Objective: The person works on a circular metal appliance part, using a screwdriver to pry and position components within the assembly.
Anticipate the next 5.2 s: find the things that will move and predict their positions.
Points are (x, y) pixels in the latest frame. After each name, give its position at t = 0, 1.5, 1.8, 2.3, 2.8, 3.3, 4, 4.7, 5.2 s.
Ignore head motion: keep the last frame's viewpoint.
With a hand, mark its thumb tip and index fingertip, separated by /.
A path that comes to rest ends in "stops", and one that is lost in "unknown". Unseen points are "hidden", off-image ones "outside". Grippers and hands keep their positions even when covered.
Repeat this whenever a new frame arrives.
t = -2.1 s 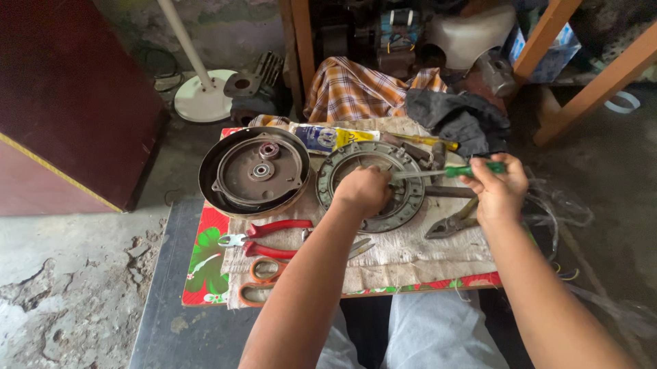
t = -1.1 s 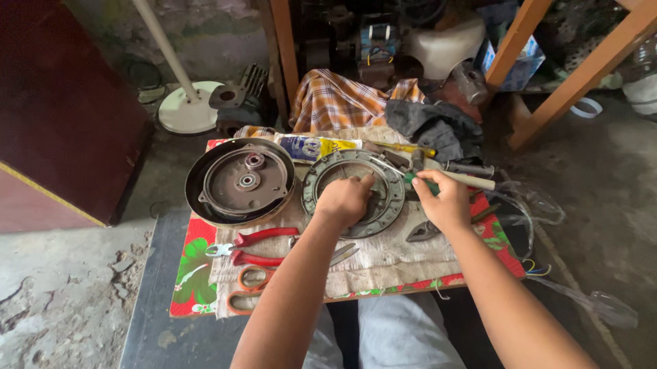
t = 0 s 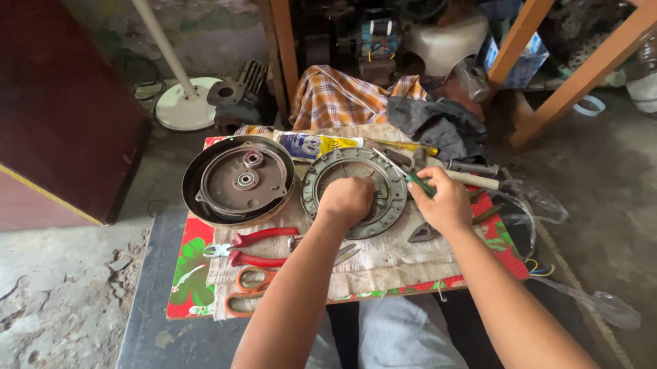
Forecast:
green-handled screwdriver: (409, 176) (409, 179) (411, 181) (416, 175) (416, 177) (413, 180) (374, 167) (365, 168) (365, 164)
left hand: (368, 192)/(365, 196) (282, 185)/(294, 169) (325, 240)/(331, 211) (389, 232)/(367, 232) (357, 222)/(357, 181) (360, 212)/(344, 187) (355, 211)/(347, 181) stops
right hand: (411, 185)/(423, 175) (412, 190)/(424, 180) (413, 190)/(425, 181) (419, 183)/(430, 177) (420, 186)/(431, 179) (419, 190)/(429, 181) (371, 159)/(376, 138) (356, 156)/(366, 133) (362, 159)/(370, 132)

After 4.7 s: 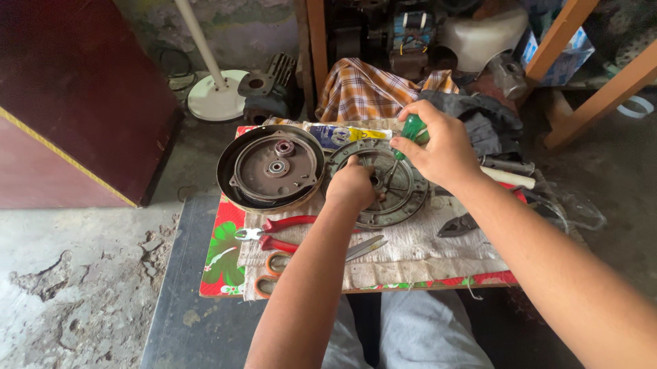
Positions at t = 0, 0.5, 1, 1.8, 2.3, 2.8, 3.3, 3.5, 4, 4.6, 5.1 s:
green-handled screwdriver: (400, 154) (400, 151) (398, 148) (383, 147) (394, 148) (398, 150) (394, 152) (392, 153) (397, 152) stops
right hand: (392, 142)/(404, 118) (397, 145)/(408, 117) (391, 142)/(407, 112) (355, 124)/(385, 129) (378, 115)/(401, 119) (411, 151)/(392, 151) (394, 148)/(391, 146) (400, 153)/(381, 156) (395, 143)/(395, 140) (408, 154)/(393, 144) (416, 150)/(396, 149)

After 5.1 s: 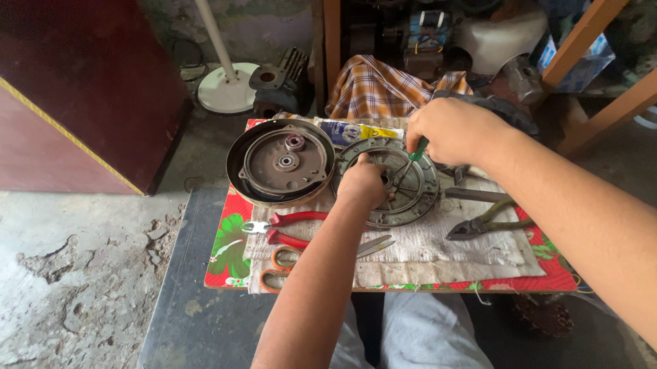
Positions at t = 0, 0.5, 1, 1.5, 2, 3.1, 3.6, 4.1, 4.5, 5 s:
green-handled screwdriver: (415, 156) (415, 156) (418, 155) (407, 158) (395, 155) (403, 172) (403, 163) (414, 152) (401, 157) (399, 170)
right hand: (433, 152)/(412, 150) (438, 148)/(412, 150) (442, 147)/(416, 149) (410, 147)/(409, 142) (396, 153)/(386, 149) (451, 95)/(436, 110) (407, 87)/(404, 103) (415, 141)/(417, 136) (413, 159)/(398, 157) (406, 156)/(398, 159)

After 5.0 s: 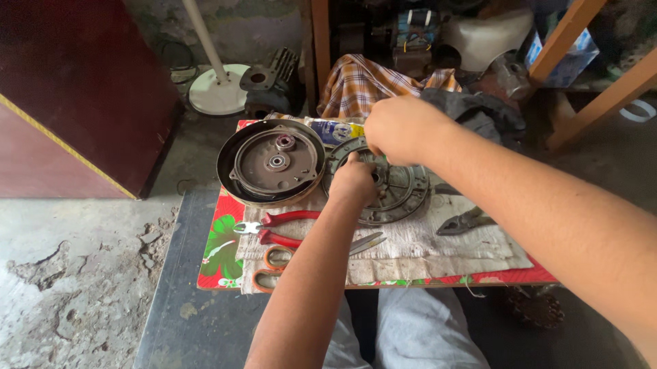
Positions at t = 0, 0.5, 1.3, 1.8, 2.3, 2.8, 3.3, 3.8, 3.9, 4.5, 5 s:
green-handled screwdriver: (388, 167) (395, 169) (403, 148) (403, 149) (405, 148) (407, 149) (400, 146) (395, 145) (395, 146) (400, 147) (401, 150)
right hand: (394, 153)/(387, 156) (410, 152)/(406, 144) (398, 143)/(402, 128) (393, 145)/(411, 124) (389, 144)/(419, 118) (392, 145)/(421, 121) (388, 144)/(400, 108) (380, 125)/(392, 103) (383, 121)/(391, 99) (396, 117)/(398, 100) (393, 125)/(401, 111)

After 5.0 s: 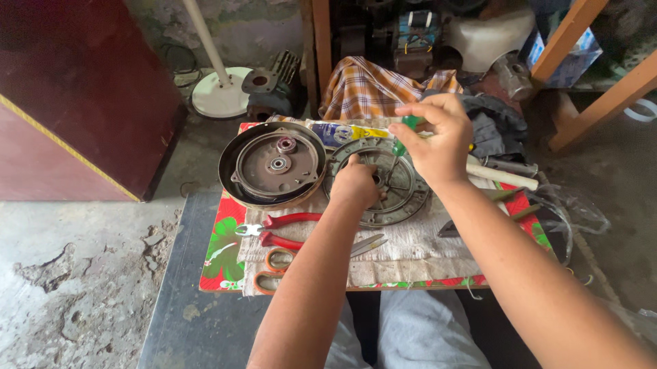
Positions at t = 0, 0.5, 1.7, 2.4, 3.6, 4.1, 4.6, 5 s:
green-handled screwdriver: (400, 150) (403, 148) (402, 148) (397, 150) (397, 145) (446, 149) (428, 157) (425, 159)
left hand: (383, 199)/(375, 171) (383, 199)/(376, 169) (382, 199)/(375, 168) (378, 199)/(376, 169) (380, 200)/(373, 170) (380, 198)/(375, 168) (383, 193)/(373, 177) (383, 188)/(391, 172)
right hand: (393, 125)/(401, 111) (405, 123)/(411, 105) (399, 134)/(401, 111) (389, 129)/(392, 108) (394, 129)/(404, 98) (473, 139)/(491, 126) (447, 161)/(464, 160) (443, 163)/(458, 163)

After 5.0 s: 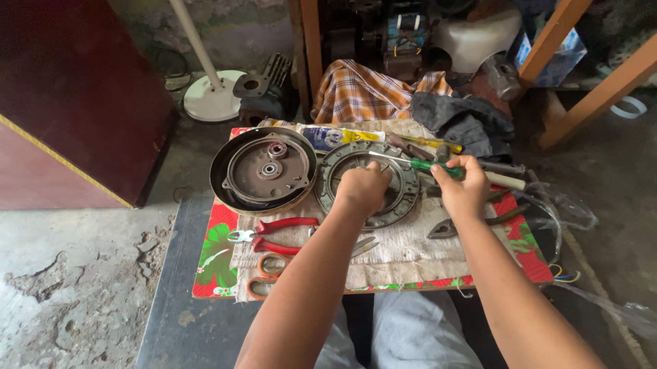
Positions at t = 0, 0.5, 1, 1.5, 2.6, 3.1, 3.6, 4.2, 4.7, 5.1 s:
left hand: (376, 192)/(383, 177) (378, 189)/(386, 182) (384, 194)/(388, 191) (383, 188)/(381, 188) (386, 195)/(381, 194) (383, 190)/(380, 184) (385, 190)/(385, 184) (383, 181)/(380, 176) (286, 168)/(282, 163) (331, 174)/(325, 161)
right hand: (434, 167)/(449, 167) (437, 170)/(452, 172) (436, 173)/(452, 173) (438, 168)/(453, 169) (449, 159)/(459, 166) stops

